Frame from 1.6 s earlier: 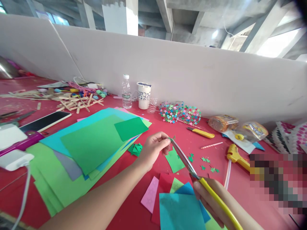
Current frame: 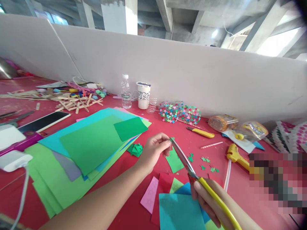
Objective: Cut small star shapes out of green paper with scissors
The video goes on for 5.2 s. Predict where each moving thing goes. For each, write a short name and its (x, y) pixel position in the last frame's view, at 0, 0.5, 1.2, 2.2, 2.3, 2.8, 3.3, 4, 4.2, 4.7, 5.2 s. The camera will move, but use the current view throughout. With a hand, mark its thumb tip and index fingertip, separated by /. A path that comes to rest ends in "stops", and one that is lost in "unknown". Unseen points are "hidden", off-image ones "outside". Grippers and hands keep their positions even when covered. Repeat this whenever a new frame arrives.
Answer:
yellow-handled scissors: (197, 178) (196, 177) (203, 169) (199, 159) (201, 157) (199, 157) (200, 156) (202, 163) (206, 164) (201, 171) (200, 175)
tiny green paper piece: (172, 140) (172, 140) (180, 150) hidden hidden hidden hidden hidden hidden hidden hidden
small green paper piece: hidden hidden hidden hidden hidden hidden hidden (191, 173) (191, 169) (170, 138) (173, 142)
left hand: (172, 142)/(170, 145) (171, 142)/(170, 145) (180, 153)/(179, 155) (158, 146)/(160, 148) (157, 146)/(160, 148) (159, 147)/(164, 147) unknown
right hand: (192, 178)/(195, 200) (189, 177)/(195, 199) (190, 173)/(197, 184) (205, 167)/(208, 169) (206, 166)/(208, 168) (203, 165)/(206, 168) (203, 165)/(208, 168) (198, 172)/(202, 177) (198, 170)/(202, 176) (194, 176)/(206, 187) (192, 182)/(206, 193)

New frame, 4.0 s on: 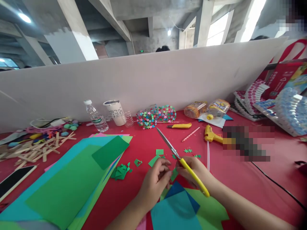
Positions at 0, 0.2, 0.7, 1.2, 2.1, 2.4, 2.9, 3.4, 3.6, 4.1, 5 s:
yellow-handled scissors: (180, 160) (184, 159) (181, 168) (179, 173) (179, 173) (179, 173) (180, 173) (178, 175) stops
small green paper piece: (174, 174) (172, 170) (146, 150) (148, 152) stops
left hand: (172, 170)/(172, 168) (173, 172)/(173, 178) (147, 152)/(147, 158) (148, 155)/(150, 162) (149, 155)/(151, 162) (149, 154)/(151, 162) (148, 154)/(150, 160) (149, 155)/(151, 162) stops
right hand: (179, 170)/(183, 173) (178, 168)/(182, 172) (175, 176)/(189, 181) (173, 184)/(188, 188) (169, 179)/(186, 191) (169, 180)/(185, 190) (170, 182)/(187, 188) (171, 180)/(181, 194) (171, 180)/(181, 195) (173, 180)/(181, 195) (170, 177)/(182, 195)

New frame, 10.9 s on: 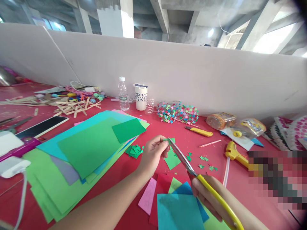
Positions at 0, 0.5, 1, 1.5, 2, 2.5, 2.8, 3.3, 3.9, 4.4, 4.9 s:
small green paper piece: (170, 141) (170, 141) (166, 139) (166, 137) (165, 136) (167, 136) stops
left hand: (168, 142)/(168, 148) (168, 142)/(168, 148) (166, 139)/(165, 143) (168, 140)/(166, 143) (166, 139)/(165, 142) (166, 138)/(165, 143) (167, 139)/(167, 144) stops
right hand: (192, 177)/(196, 197) (189, 176)/(198, 196) (186, 176)/(196, 194) (186, 175)/(197, 194) (184, 177)/(196, 193) (187, 177)/(195, 194) (188, 179)/(195, 195) (187, 177)/(194, 196) (185, 178)/(196, 195) (184, 177)/(196, 194) (189, 176)/(192, 196)

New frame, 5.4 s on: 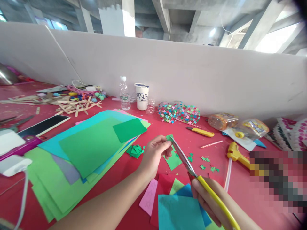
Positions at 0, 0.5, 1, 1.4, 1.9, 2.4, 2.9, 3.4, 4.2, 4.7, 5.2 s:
left hand: (172, 142)/(169, 147) (171, 142)/(168, 146) (166, 139)/(166, 142) (168, 139)/(167, 141) (170, 140)/(168, 144) (169, 140)/(169, 143) (168, 140)/(167, 143) (170, 141)/(168, 144) (167, 138)/(166, 142) (171, 140)/(169, 144) (170, 140)/(169, 143)
right hand: (190, 176)/(195, 198) (189, 176)/(196, 198) (185, 178)/(197, 196) (183, 180)/(196, 195) (191, 182)/(203, 199) (187, 178)/(200, 197) (193, 180)/(198, 199) (190, 178)/(199, 199) (188, 179)/(198, 197) (193, 178)/(196, 199) (190, 177)/(198, 199)

